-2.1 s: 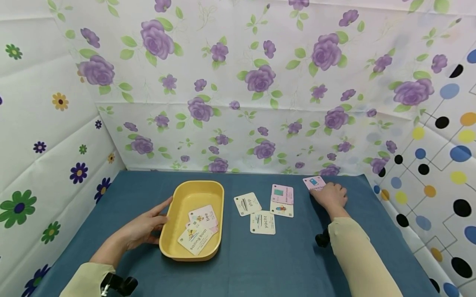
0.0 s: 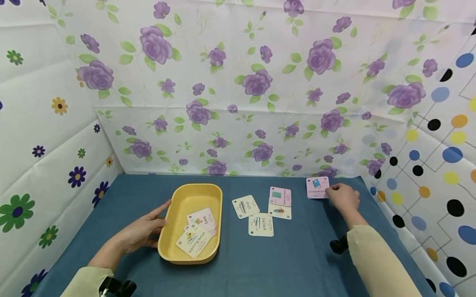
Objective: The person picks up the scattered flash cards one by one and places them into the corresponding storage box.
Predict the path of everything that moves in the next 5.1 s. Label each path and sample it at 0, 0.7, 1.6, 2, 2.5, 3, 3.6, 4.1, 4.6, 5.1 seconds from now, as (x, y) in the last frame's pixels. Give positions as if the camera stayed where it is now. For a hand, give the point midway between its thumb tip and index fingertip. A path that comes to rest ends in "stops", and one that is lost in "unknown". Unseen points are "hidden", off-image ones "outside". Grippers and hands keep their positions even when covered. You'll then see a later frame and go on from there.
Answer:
pink flash card with blue book picture: (318, 187) (318, 186) (308, 183) (304, 183) (296, 185) (291, 185) (286, 185) (282, 185) (280, 185) (277, 184)
right hand: (325, 190) (325, 187) (316, 184) (311, 183) (303, 184) (300, 185) (294, 184) (290, 184) (289, 185) (286, 184)

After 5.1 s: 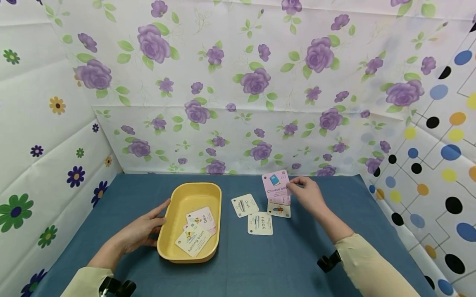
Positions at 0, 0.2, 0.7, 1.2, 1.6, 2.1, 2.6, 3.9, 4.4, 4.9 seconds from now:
pink flash card with blue book picture: (276, 183) (274, 183) (264, 182) (253, 180) (240, 180) (226, 181) (212, 183) (195, 200) (194, 208) (194, 216)
right hand: (284, 183) (282, 182) (272, 181) (260, 178) (248, 177) (235, 178) (222, 179) (204, 193) (203, 200) (201, 205)

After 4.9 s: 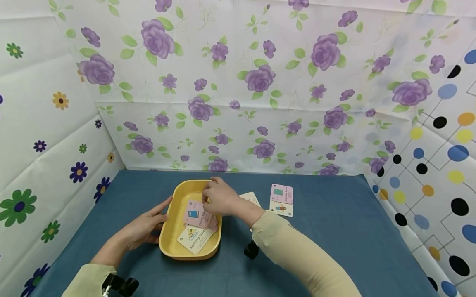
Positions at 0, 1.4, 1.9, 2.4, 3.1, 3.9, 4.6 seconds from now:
right hand: (204, 203) (205, 191) (209, 187) (222, 181) (241, 179) (266, 180) (282, 181)

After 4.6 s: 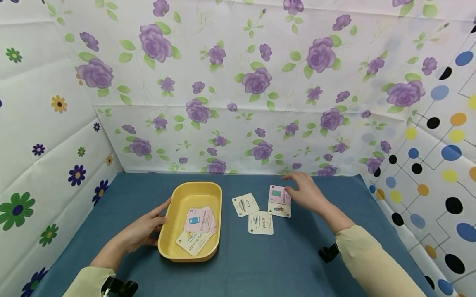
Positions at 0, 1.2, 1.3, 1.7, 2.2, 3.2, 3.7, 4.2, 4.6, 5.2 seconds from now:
right hand: (280, 182) (288, 188) (288, 189) (287, 191) stops

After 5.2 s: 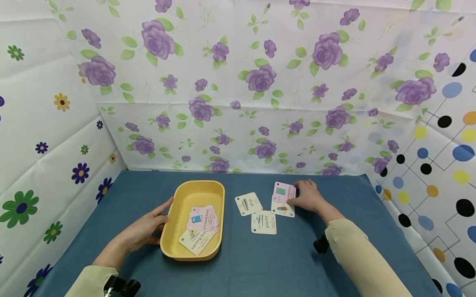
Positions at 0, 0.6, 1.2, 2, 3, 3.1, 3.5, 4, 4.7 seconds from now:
right hand: (287, 191) (291, 188) (293, 186) (297, 189) (298, 187) stops

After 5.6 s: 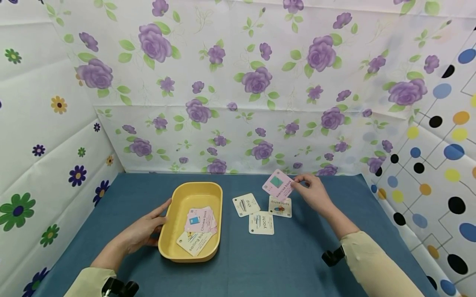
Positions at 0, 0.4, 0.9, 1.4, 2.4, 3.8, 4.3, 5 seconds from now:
pink flash card with green book picture: (279, 185) (275, 185) (267, 186) (259, 188) (244, 185) (220, 185) (210, 188) (202, 194)
right hand: (288, 183) (285, 184) (278, 183) (270, 185) (256, 181) (232, 180) (222, 183) (214, 188)

